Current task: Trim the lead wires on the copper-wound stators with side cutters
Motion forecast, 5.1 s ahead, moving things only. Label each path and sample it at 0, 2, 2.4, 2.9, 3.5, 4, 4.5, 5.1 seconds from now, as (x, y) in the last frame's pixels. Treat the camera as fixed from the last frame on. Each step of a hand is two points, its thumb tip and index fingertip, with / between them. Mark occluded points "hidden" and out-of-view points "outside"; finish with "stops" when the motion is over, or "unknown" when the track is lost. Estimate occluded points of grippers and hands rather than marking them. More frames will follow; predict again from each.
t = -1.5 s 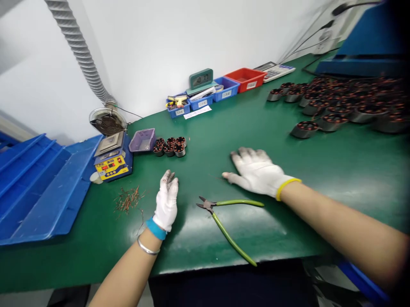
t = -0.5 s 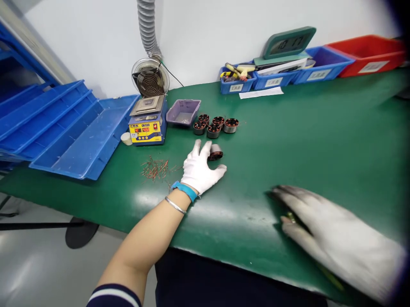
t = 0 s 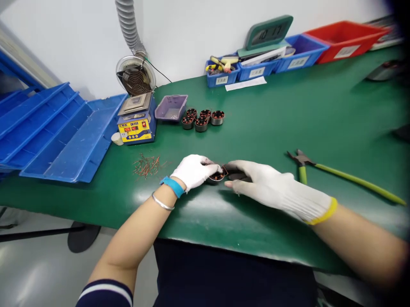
copper-wound stator: (217, 175) (219, 185) (219, 186) (228, 187) (230, 186) (231, 182) (248, 197) (248, 198)
left hand: (219, 166)/(216, 170) (227, 198)/(217, 157) (233, 187)/(227, 176) (226, 191)/(229, 188) (226, 192)/(228, 185) (231, 176)/(224, 171) (251, 214)/(235, 200) (256, 245)/(233, 213)
right hand: (228, 180)/(227, 169) (228, 196)/(226, 176) (236, 190)/(231, 192) (250, 182)/(240, 170) (227, 190)/(238, 199) (237, 189)/(247, 200) (254, 191)/(264, 206) (260, 188)/(265, 209)

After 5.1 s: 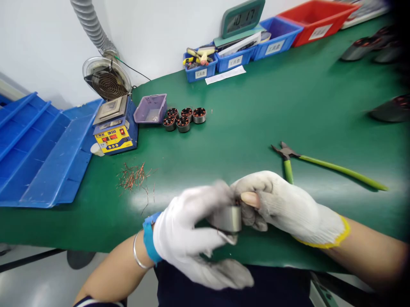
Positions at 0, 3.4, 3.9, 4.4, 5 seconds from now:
green-handled side cutters: (305, 164) (237, 222) (227, 212) (233, 214) (233, 214)
copper-wound stator: (227, 217) (197, 191) (187, 199) (199, 187) hidden
left hand: (240, 272)/(215, 231) (203, 187)/(204, 193) (186, 173)/(188, 171) (166, 154)/(169, 154) (181, 159)/(181, 157)
right hand: (239, 200)/(249, 218) (230, 226)/(214, 193) (228, 218)/(215, 194) (197, 189)/(198, 174) (249, 144)/(261, 124)

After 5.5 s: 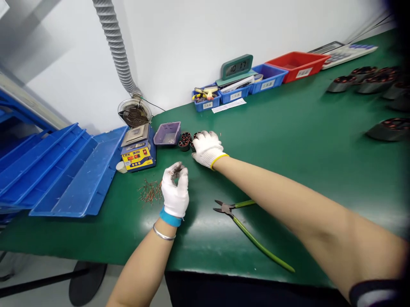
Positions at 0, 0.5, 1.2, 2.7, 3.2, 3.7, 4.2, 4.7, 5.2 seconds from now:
green-handled side cutters: (243, 218) (240, 226) (308, 190) stops
copper-wound stator: (195, 145) (205, 201) (229, 210) (227, 212) (227, 215) (230, 218) (233, 218) (231, 214) (233, 211)
left hand: (185, 170)/(180, 164) (220, 206)/(194, 166) (245, 219)/(221, 179) (245, 226)/(223, 182) (237, 231)/(225, 183) (237, 221)/(238, 214) (235, 221)/(237, 216) (251, 248)/(239, 200) (229, 195)/(228, 197)
right hand: (193, 152)/(194, 143) (230, 226)/(219, 191) (243, 206)/(251, 214) (248, 212)/(242, 212) (243, 221)/(238, 213) (251, 217)/(256, 226) (244, 218)/(247, 216) (234, 210)/(250, 225) (242, 209)/(256, 226)

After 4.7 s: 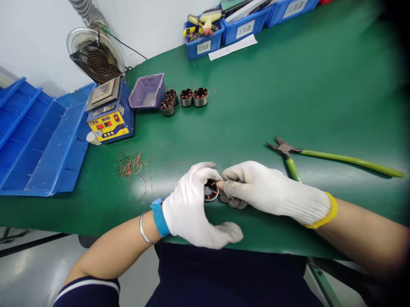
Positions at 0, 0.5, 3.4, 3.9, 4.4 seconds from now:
copper-wound stator: (211, 190) (212, 188) (201, 180) (198, 181) (198, 178)
left hand: (227, 225)/(222, 176) (210, 171)/(210, 170) (205, 179)/(206, 181) (212, 182)/(205, 177) (202, 176)/(205, 179)
right hand: (215, 185)/(229, 199) (224, 185)/(235, 200) unknown

